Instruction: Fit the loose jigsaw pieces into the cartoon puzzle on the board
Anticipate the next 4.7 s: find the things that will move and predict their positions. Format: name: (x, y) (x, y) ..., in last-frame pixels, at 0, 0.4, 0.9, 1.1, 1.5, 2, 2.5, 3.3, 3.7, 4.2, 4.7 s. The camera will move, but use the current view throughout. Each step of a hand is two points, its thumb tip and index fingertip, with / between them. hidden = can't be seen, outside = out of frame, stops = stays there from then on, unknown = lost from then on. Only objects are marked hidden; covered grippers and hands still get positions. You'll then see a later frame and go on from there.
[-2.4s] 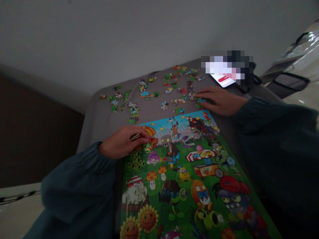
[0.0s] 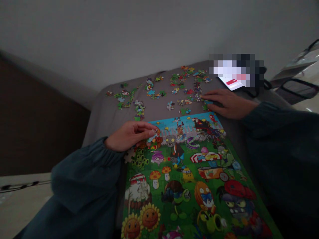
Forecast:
orange and blue jigsaw piece: (154, 135) (149, 135) (155, 132) (155, 132) (154, 134) (153, 134) (150, 128) (154, 127) stops
left hand: (157, 133)/(158, 133) (154, 129)/(153, 132) (155, 131)/(157, 130) (155, 131)/(156, 130) (156, 132)/(154, 132) (154, 130)/(152, 132) (151, 126)/(150, 129) (147, 125)/(158, 125) (152, 127)/(151, 122) (156, 132)/(156, 126) (154, 131)/(155, 121)

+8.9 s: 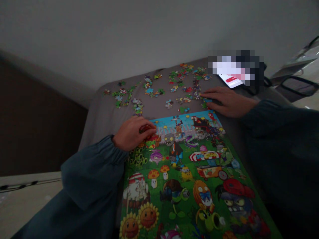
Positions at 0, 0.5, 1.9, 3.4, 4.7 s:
left hand: (156, 130)/(154, 129) (156, 129)/(154, 129) (153, 128)/(153, 129) (158, 130)/(157, 131) (147, 125)/(147, 110)

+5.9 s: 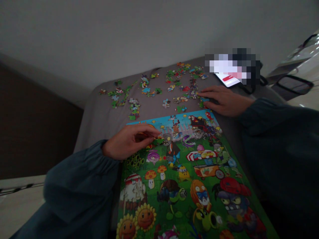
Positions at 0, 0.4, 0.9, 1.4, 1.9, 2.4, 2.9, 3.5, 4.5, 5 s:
jigsaw piece with grey print and plain cardboard back: (126, 152) (126, 152) (126, 152) (126, 152) (126, 152) (126, 152) (126, 152) hidden (164, 140) (162, 133)
green patterned jigsaw piece: (158, 139) (156, 137) (161, 131) (187, 147) (212, 163) (212, 167) (213, 166) (214, 168) stops
left hand: (156, 140)/(161, 137) (154, 138)/(159, 134) (158, 132)/(161, 129) (194, 161)/(204, 171) (206, 173)/(211, 163) (201, 178)/(212, 169) (205, 182)/(213, 171) (172, 149)/(173, 129) (160, 140)/(168, 140) (161, 138)/(166, 129)

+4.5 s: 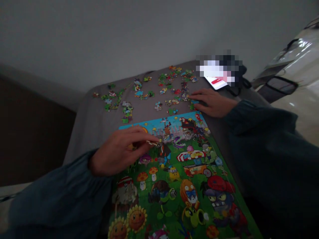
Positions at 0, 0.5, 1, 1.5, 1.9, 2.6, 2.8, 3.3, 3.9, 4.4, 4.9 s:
jigsaw piece with grey print and plain cardboard back: (153, 143) (153, 136) (152, 143) stops
left hand: (150, 143)/(158, 143) (152, 141)/(158, 131) (149, 145)/(154, 141) (152, 152)/(154, 136) (144, 144)/(157, 140) (151, 149)/(157, 138) (150, 149)/(159, 138) (149, 146)/(158, 138) (148, 147)/(151, 136) (150, 151)/(146, 142) (147, 143)/(151, 141)

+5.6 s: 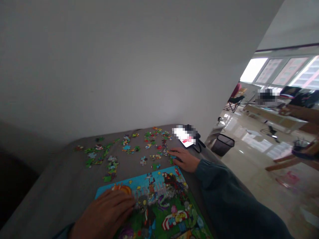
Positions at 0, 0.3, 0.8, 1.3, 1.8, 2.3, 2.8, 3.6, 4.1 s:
left hand: (132, 210)/(138, 207) outside/(147, 228) outside/(154, 231) outside/(149, 220) outside/(152, 224) outside/(146, 222) (135, 176)/(136, 173) (172, 189)/(173, 181) (165, 194)/(169, 181)

